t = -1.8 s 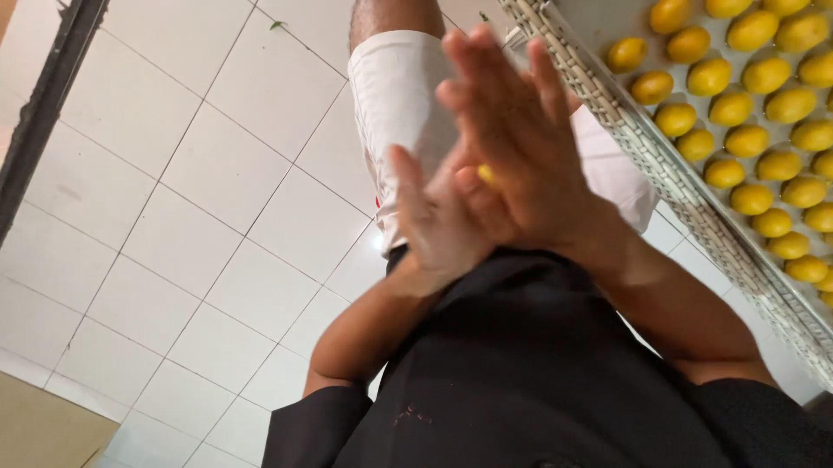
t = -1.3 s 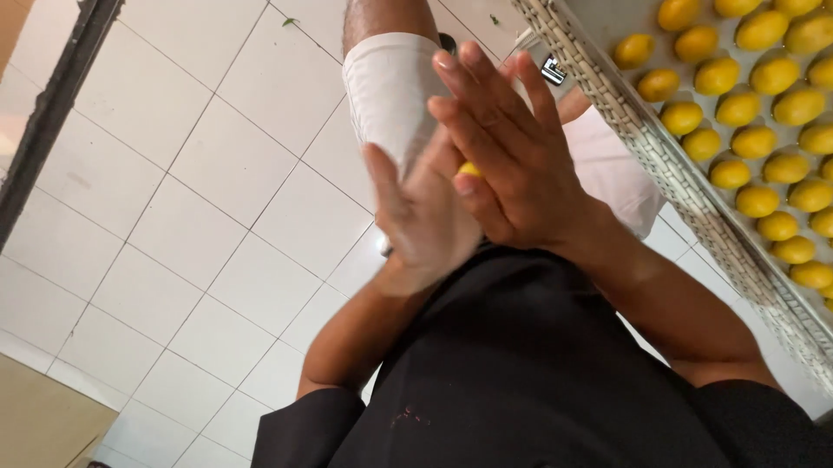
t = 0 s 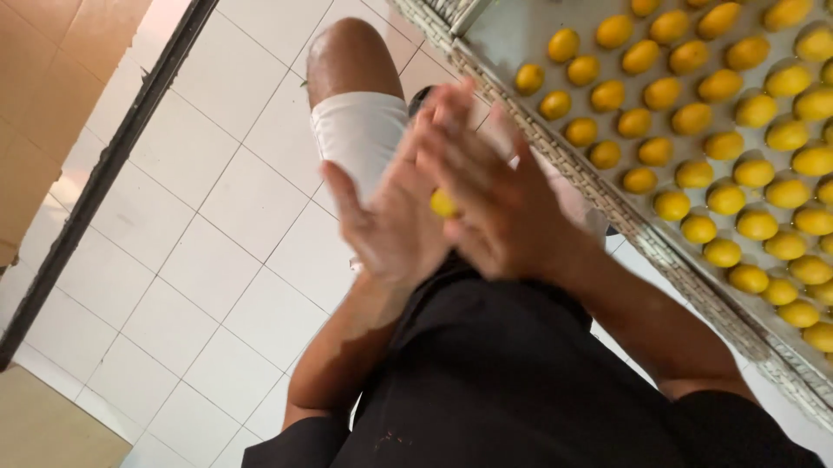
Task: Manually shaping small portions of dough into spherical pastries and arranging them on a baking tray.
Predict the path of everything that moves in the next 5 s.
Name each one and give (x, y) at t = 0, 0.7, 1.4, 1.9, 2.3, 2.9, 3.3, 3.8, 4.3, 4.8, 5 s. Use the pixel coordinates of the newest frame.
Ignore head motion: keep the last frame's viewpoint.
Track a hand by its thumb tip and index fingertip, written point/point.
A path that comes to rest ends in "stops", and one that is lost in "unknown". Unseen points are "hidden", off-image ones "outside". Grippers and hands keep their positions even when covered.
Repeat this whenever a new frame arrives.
yellow dough ball: (444, 203) (478, 212) (480, 223) (481, 231) hidden hidden hidden (538, 228) (527, 226) (538, 227) (522, 231)
left hand: (328, 172)/(452, 108) (392, 165)/(511, 119) (363, 189)/(453, 136) (368, 161)/(518, 110) (407, 164)/(528, 150) (395, 181)/(524, 137) (434, 194)/(498, 101) (544, 283)/(514, 124) (546, 357)/(531, 181) (548, 338)/(522, 163) (548, 326)/(514, 146)
right hand: (441, 222)/(414, 154) (470, 217)/(443, 152) (435, 227)/(403, 181) (488, 231)/(450, 164) (476, 244)/(446, 167) (440, 264)/(420, 161) (432, 285)/(406, 202) (560, 302)/(502, 178) (607, 181)/(508, 102) (634, 165)/(522, 91) (576, 181)/(483, 157)

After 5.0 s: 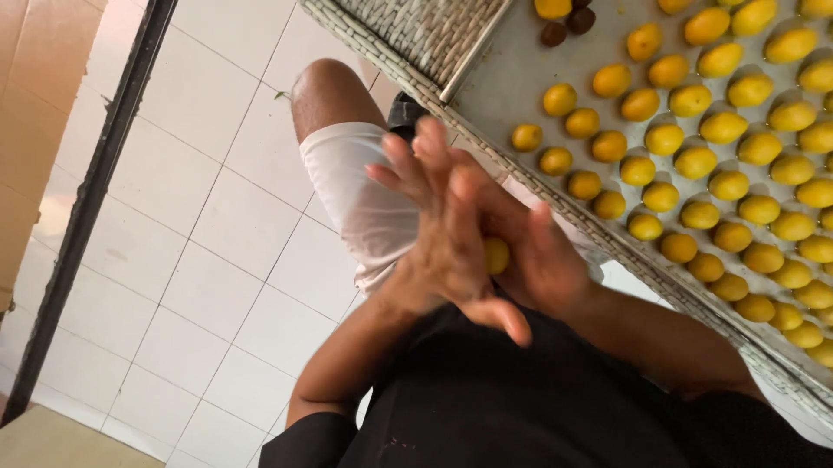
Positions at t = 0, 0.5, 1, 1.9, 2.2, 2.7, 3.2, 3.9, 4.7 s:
yellow dough ball: (495, 255) (487, 249) (465, 237) (462, 260) (465, 255) (469, 247) (470, 257) (471, 269) (471, 238)
left hand: (532, 345)/(474, 178) (506, 319)/(446, 151) (408, 294)/(366, 120) (390, 253)/(383, 123) (367, 254)/(386, 113) (358, 274)/(409, 108) (379, 242)/(410, 110) (400, 220)/(474, 131) (413, 160)/(520, 174)
right hand: (545, 199)/(452, 181) (571, 196)/(458, 127) (512, 187)/(429, 123) (446, 295)/(413, 182) (453, 316)/(408, 202) (461, 286)/(428, 169) (449, 309)/(413, 199) (459, 307)/(431, 184) (674, 275)/(712, 107)

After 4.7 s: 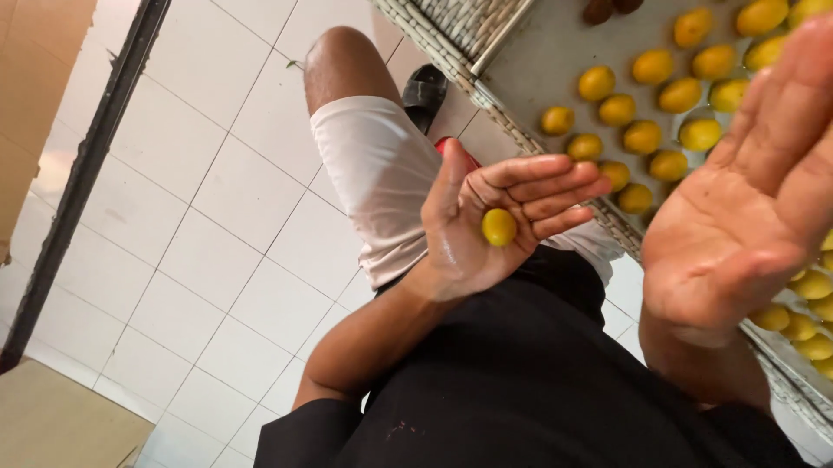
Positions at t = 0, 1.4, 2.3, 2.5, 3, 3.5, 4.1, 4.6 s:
yellow dough ball: (498, 226) (480, 189) (495, 223) (498, 222) (487, 215) (517, 229) (594, 114) (654, 24)
left hand: (445, 140)/(560, 164) (432, 140)/(484, 166) (471, 151)/(551, 129) (475, 154)/(550, 139) (462, 150)/(527, 137) (469, 242)/(556, 185) (448, 158)/(480, 115) (429, 133)/(449, 92)
right hand: (720, 281)/(798, 103) (530, 227)/(563, 202) (486, 242)/(509, 214) (488, 238)/(504, 213) (507, 255)/(542, 212) (573, 195)/(505, 195) (678, 119)/(653, 90) (681, 47)/outside

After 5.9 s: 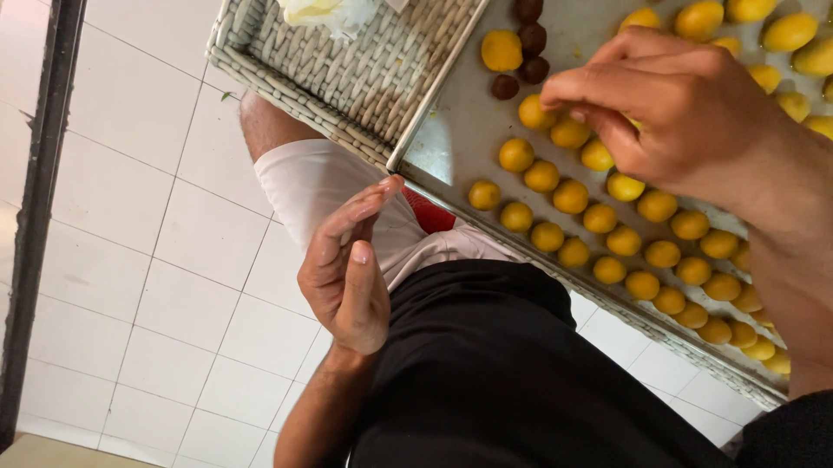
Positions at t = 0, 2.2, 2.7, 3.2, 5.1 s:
brown filling ball: (534, 70) (534, 70) outside hidden outside
brown filling ball: (531, 39) (531, 39) outside hidden outside

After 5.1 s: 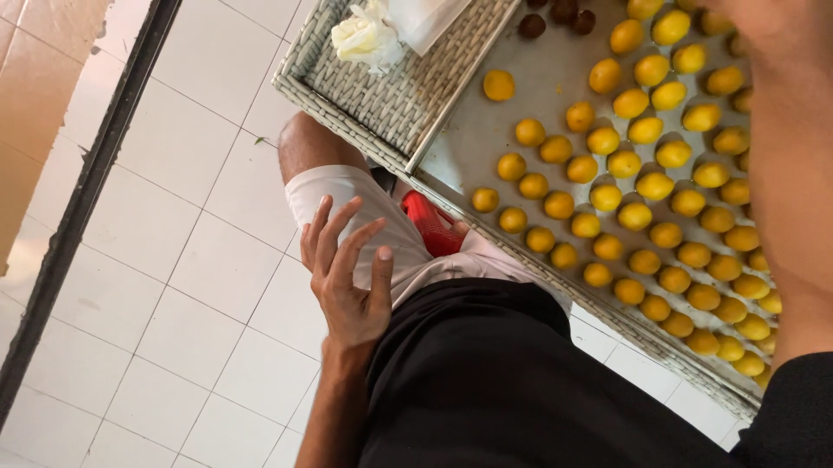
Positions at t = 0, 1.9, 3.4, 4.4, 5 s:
flattish yellow dough piece: (498, 86) (498, 86) (478, 115) outside outside
left hand: (390, 245)/(385, 221) (395, 241)/(387, 206) (442, 129)/(452, 108) (780, 318)/(794, 293) (755, 319)/(770, 319)
right hand: (783, 15)/(784, 32) outside (578, 27)/(564, 9) (747, 316)/(795, 296) (717, 308)/(755, 332)

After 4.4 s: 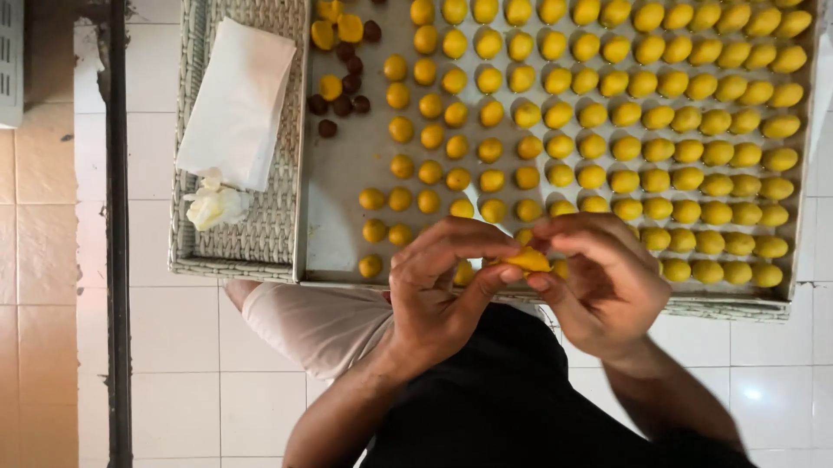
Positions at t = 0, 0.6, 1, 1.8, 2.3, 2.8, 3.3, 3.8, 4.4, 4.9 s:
flattish yellow dough piece: (526, 260) (516, 276) (513, 288) (490, 268) (440, 291) (421, 294) (425, 300) (432, 315) stops
left hand: (519, 275)/(510, 252) (509, 282)/(504, 282) (505, 288)/(506, 293) (427, 276)/(463, 209) (382, 235)/(490, 206) (379, 261)/(463, 222) (353, 293)/(439, 177) (364, 311)/(477, 224) (353, 337)/(477, 253) (358, 344)/(470, 279)
right hand: (529, 277)/(552, 245) (518, 277)/(538, 288) (522, 308)/(538, 306) (493, 285)/(520, 257) (483, 283)/(533, 211) (457, 289)/(486, 245) (439, 301)/(447, 258) (460, 314)/(476, 199) (454, 320)/(428, 264) (449, 318)/(425, 258)

